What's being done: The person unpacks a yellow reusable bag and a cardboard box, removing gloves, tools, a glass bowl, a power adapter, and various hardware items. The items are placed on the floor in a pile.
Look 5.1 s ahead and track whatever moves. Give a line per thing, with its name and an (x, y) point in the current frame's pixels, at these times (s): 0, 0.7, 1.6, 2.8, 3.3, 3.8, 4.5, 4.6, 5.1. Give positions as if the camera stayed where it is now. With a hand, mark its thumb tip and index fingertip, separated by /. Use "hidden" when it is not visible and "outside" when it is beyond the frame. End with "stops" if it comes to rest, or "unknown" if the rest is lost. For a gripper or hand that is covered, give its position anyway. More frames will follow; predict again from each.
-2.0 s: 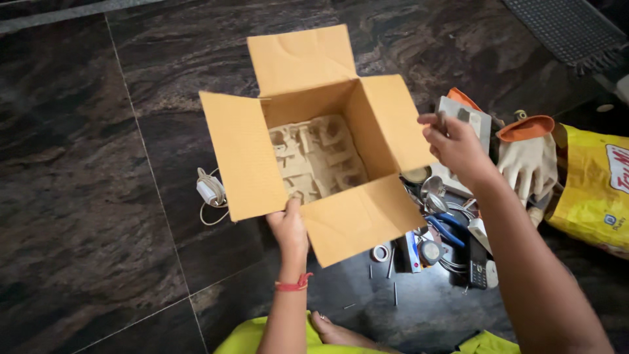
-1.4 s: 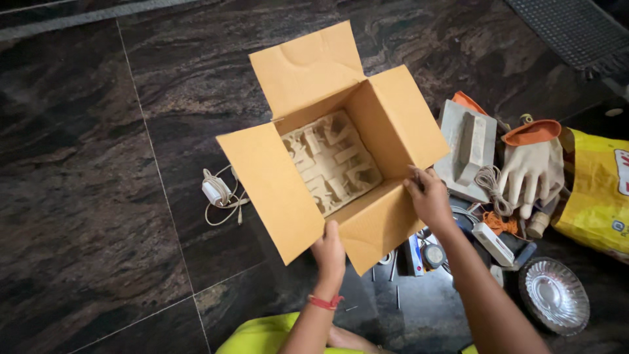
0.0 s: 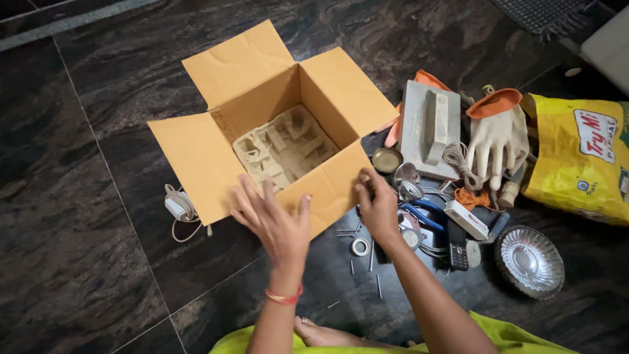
open cardboard box: (278, 138) (286, 130) (263, 138) (277, 120) (270, 123) (272, 128) (267, 128) (272, 131) (287, 131)
left hand: (305, 197)/(262, 180) (300, 184)/(279, 182) (287, 185)/(265, 186) (285, 188)/(270, 184) (297, 187)/(276, 183) (304, 186)/(281, 176) (311, 187)/(293, 172) (327, 194)/(311, 174) (508, 315)/(485, 241)
right hand: (360, 186)/(364, 172) (366, 136)/(365, 136) (332, 119)/(334, 119) (346, 128)/(347, 123) (351, 180)/(353, 177) (374, 205)/(373, 193) (366, 202)/(369, 189) (367, 211)/(368, 195) (422, 221)/(430, 213)

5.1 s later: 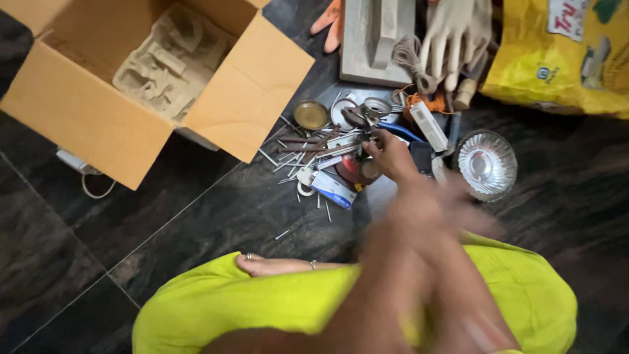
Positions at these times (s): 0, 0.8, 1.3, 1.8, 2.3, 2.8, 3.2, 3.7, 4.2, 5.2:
small white rectangular box: (429, 126) (429, 126) (425, 127) (384, 114) (340, 166) (514, 117) (563, 165) stops
left hand: (432, 291)/(407, 193) (333, 199)/(307, 161) (279, 165)/(260, 154) (314, 169)/(306, 156) (321, 156)/(322, 146) (381, 153)/(385, 145) (363, 152)/(367, 154) (320, 157)/(326, 159) (309, 170)/(310, 165) (340, 186)/(332, 169)
right hand: (366, 147)/(375, 135) (346, 158)/(351, 142) (437, 136)/(449, 116) (400, 121)/(385, 119) (356, 171)/(349, 157) (529, 126)/(522, 122) (458, 133)/(462, 136) (453, 155)/(459, 150) (370, 145)/(377, 136) (363, 164)/(359, 151)

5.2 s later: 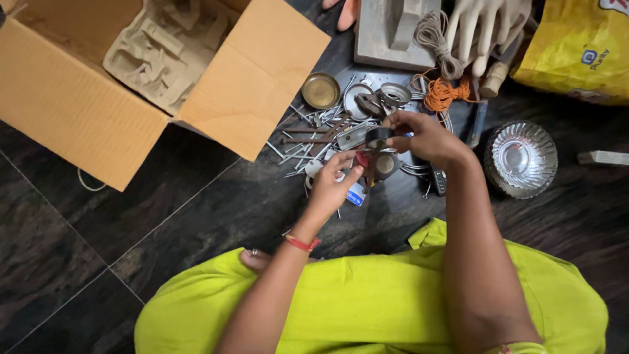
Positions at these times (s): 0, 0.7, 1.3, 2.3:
dark metal ring: (379, 139) (386, 102) (334, 143) (296, 142)
left hand: (360, 169)/(352, 152) (317, 152)/(321, 154) (308, 153)/(296, 139) (294, 141)/(287, 136)
right hand: (387, 147)/(383, 133) (395, 102)/(398, 94) (341, 139)/(346, 127) (360, 116)/(353, 114)

